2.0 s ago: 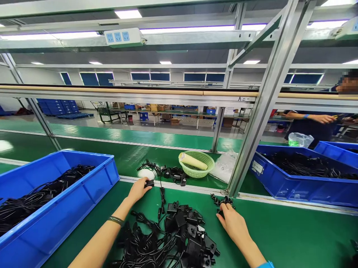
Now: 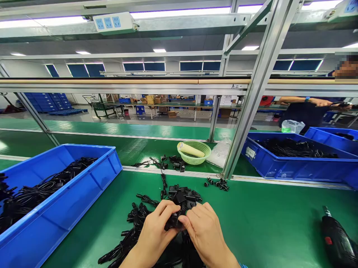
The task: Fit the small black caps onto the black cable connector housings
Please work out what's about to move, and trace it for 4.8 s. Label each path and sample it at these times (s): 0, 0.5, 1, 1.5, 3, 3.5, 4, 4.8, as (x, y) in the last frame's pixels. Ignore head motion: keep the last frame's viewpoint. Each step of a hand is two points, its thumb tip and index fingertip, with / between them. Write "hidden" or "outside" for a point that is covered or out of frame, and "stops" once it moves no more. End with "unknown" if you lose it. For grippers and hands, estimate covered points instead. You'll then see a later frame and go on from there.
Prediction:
black connector housing with cable: (173, 220) (174, 221) (164, 232) (191, 194) hidden hidden hidden hidden
black connector housing with cable: hidden hidden hidden hidden (155, 155) (148, 174) (165, 193) (165, 205)
small black cap: hidden hidden hidden hidden hidden (216, 198) (182, 197) hidden
left hand: (177, 221)/(180, 210) (175, 223)/(179, 212) (160, 237)/(166, 215) (147, 214)/(147, 207) (156, 148)/(157, 153) (150, 178)/(149, 170) (166, 200)/(170, 189) (166, 212)/(172, 198)
right hand: (183, 215)/(190, 227) (184, 217)/(186, 234) (168, 245)/(169, 220) (190, 198)/(189, 190) unknown

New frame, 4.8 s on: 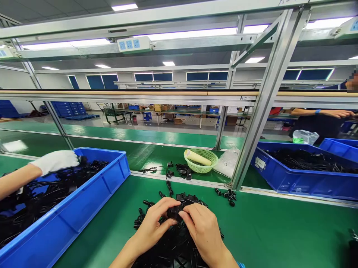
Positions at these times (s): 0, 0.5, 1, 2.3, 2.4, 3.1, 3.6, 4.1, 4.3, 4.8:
black connector housing with cable: (175, 212) (175, 213) (199, 183) hidden hidden hidden hidden hidden hidden hidden
black connector housing with cable: hidden hidden hidden (169, 173) (167, 173) (181, 208) (179, 219) (179, 223) (180, 229) (200, 192)
small black cap: hidden hidden hidden hidden hidden (193, 209) (187, 215) hidden hidden hidden
left hand: (175, 220)/(181, 206) (174, 218)/(179, 205) (157, 196)/(156, 193) (166, 177)/(173, 171) (166, 175)/(172, 170) (190, 222)/(187, 206) (189, 234)/(188, 212) (188, 235)/(189, 215) (187, 241)/(190, 221) (161, 198)/(158, 205)
right hand: (184, 211)/(184, 215) (180, 211)/(183, 214) (199, 187)/(197, 179) (227, 205)/(224, 208) (227, 203)/(226, 206) (200, 214)/(194, 211) (194, 220)/(188, 217) (190, 220)/(189, 223) (189, 216)/(194, 231) (200, 198)/(201, 187)

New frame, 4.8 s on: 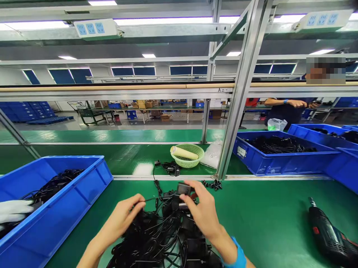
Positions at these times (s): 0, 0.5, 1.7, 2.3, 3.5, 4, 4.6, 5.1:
black connector housing with cable: (184, 189) (176, 194) hidden hidden hidden hidden hidden hidden
black connector housing with cable: hidden hidden (109, 146) (160, 228) (159, 245) (167, 191) hidden hidden
left hand: (144, 202)/(142, 210) (136, 218)/(144, 208) (115, 145)/(112, 139) (175, 238)/(174, 218) (165, 256)/(166, 230) unknown
right hand: (184, 196)/(184, 184) (183, 192)/(182, 188) (201, 188)/(200, 190) (176, 233)/(166, 223) (164, 252)/(168, 239) (165, 198)/(166, 187) (209, 192)/(205, 187) (214, 191)/(208, 185)

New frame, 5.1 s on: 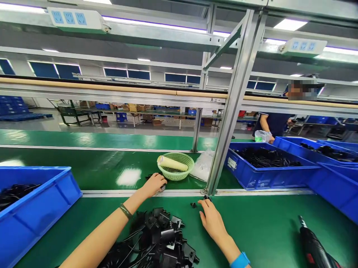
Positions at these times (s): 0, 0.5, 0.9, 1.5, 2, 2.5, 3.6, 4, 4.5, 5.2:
black connector housing with cable: (161, 185) (110, 162) (98, 178) (114, 239) (111, 245) (107, 256) hidden hidden hidden hidden
small black cap: (193, 205) (188, 207) (183, 214) (128, 235) (124, 241) hidden hidden hidden hidden hidden
black connector housing with cable: hidden hidden hidden hidden hidden hidden (128, 214) (151, 235) (149, 247) (154, 245)
small black cap: hidden hidden hidden hidden hidden hidden (205, 203) (179, 222) (160, 245) (165, 240)
left hand: (160, 189)/(166, 184) (123, 165)/(110, 159) (106, 179)/(98, 175) (128, 253)/(127, 229) (128, 253)/(127, 231) (110, 214)/(104, 217) (139, 221)/(134, 205) (155, 250)/(158, 226) (154, 259)/(159, 237) (156, 253)/(163, 232)
right hand: (204, 211)/(198, 203) (190, 210)/(185, 205) (183, 214)/(182, 207) (133, 237)/(127, 237) (121, 239)/(132, 241) (116, 254)/(130, 258) (206, 217)/(203, 212) (178, 226)/(176, 218) (164, 248)/(160, 247) (164, 242)/(168, 244)

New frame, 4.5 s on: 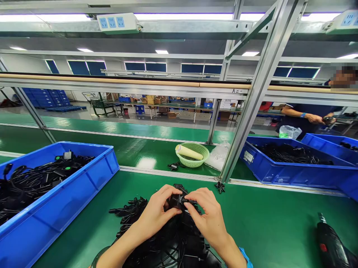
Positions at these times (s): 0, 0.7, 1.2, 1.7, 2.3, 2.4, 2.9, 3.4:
black connector housing with cable: (177, 201) (179, 201) (183, 189) hidden hidden hidden hidden hidden
black connector housing with cable: (174, 167) (174, 167) (174, 167) (174, 166) (171, 163) (173, 168) (173, 179) (167, 198)
small black cap: hidden hidden hidden hidden (194, 176) (186, 174) (179, 181) (175, 197)
left hand: (180, 209)/(183, 197) (180, 208)/(185, 195) (185, 187)/(187, 183) (173, 170)/(176, 165) (171, 163)/(171, 159) (173, 167)/(174, 161) (173, 182)/(175, 172) (169, 210)/(169, 191)
right hand: (187, 202)/(186, 201) (188, 199)/(189, 204) (215, 190)/(215, 186) (219, 189)/(220, 186) (197, 177)/(194, 173) (190, 176)/(187, 173) (181, 182)/(179, 183) (179, 200)/(179, 202)

